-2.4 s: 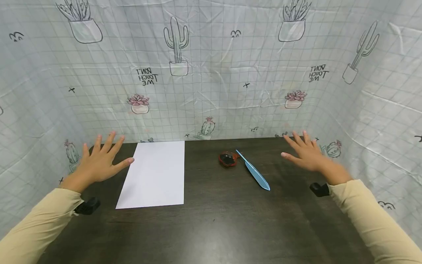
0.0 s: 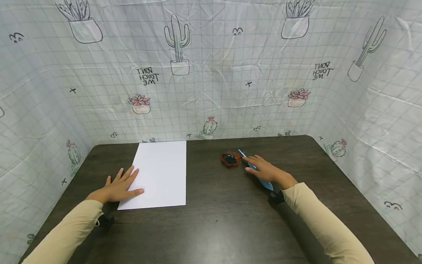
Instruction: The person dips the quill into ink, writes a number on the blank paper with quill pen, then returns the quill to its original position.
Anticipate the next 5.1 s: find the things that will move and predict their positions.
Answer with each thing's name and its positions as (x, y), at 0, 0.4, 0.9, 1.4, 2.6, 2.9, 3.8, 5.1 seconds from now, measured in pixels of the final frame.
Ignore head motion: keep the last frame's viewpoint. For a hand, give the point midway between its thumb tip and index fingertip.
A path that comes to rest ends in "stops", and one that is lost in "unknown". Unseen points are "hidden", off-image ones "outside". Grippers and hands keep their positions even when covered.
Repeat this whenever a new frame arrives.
blue feather quill pen: (255, 172) (257, 172) (257, 172) (256, 171) (249, 160) (254, 158) (270, 151) (263, 149)
right hand: (251, 162) (254, 161) (254, 160) (254, 160) (256, 147) (256, 146) (259, 149) (247, 154)

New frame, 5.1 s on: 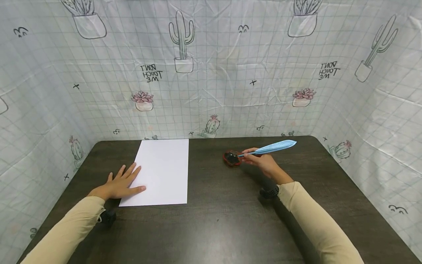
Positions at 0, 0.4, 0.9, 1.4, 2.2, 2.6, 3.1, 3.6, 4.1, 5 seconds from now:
blue feather quill pen: (266, 149) (261, 145) (251, 142) (245, 141) (247, 142) (245, 141) (247, 142) (246, 142) (247, 142) (240, 140)
right hand: (250, 153) (246, 155) (244, 155) (241, 155) (242, 156) (242, 155) (242, 155) (242, 156) (242, 156) (231, 149)

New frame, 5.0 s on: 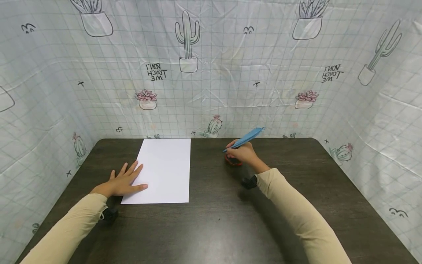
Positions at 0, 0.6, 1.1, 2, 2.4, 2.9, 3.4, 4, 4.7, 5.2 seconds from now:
blue feather quill pen: (243, 140) (218, 142) (205, 145) (187, 150) (184, 151) (186, 151) (185, 152) (182, 154) (180, 156) (180, 157)
right hand: (233, 149) (212, 150) (199, 150) (186, 152) (184, 153) (185, 154) (185, 155) (182, 157) (178, 160) (177, 164)

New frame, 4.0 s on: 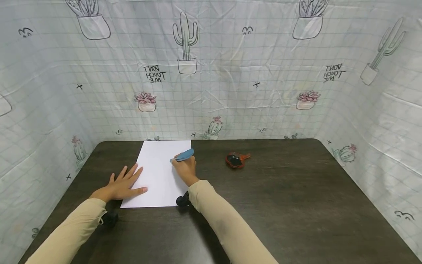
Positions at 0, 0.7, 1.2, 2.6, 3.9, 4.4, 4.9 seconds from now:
right hand: (182, 159) (178, 163) (176, 166) (185, 171) (188, 164) (185, 163) (180, 165)

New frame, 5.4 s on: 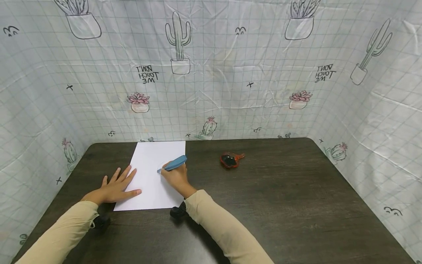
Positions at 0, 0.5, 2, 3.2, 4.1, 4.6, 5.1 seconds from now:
blue feather quill pen: (173, 164) (174, 164) (230, 145) (259, 157) (256, 159) (255, 161) (254, 169)
right hand: (170, 168) (171, 167) (222, 146) (257, 147) (262, 141) (262, 145) (257, 153)

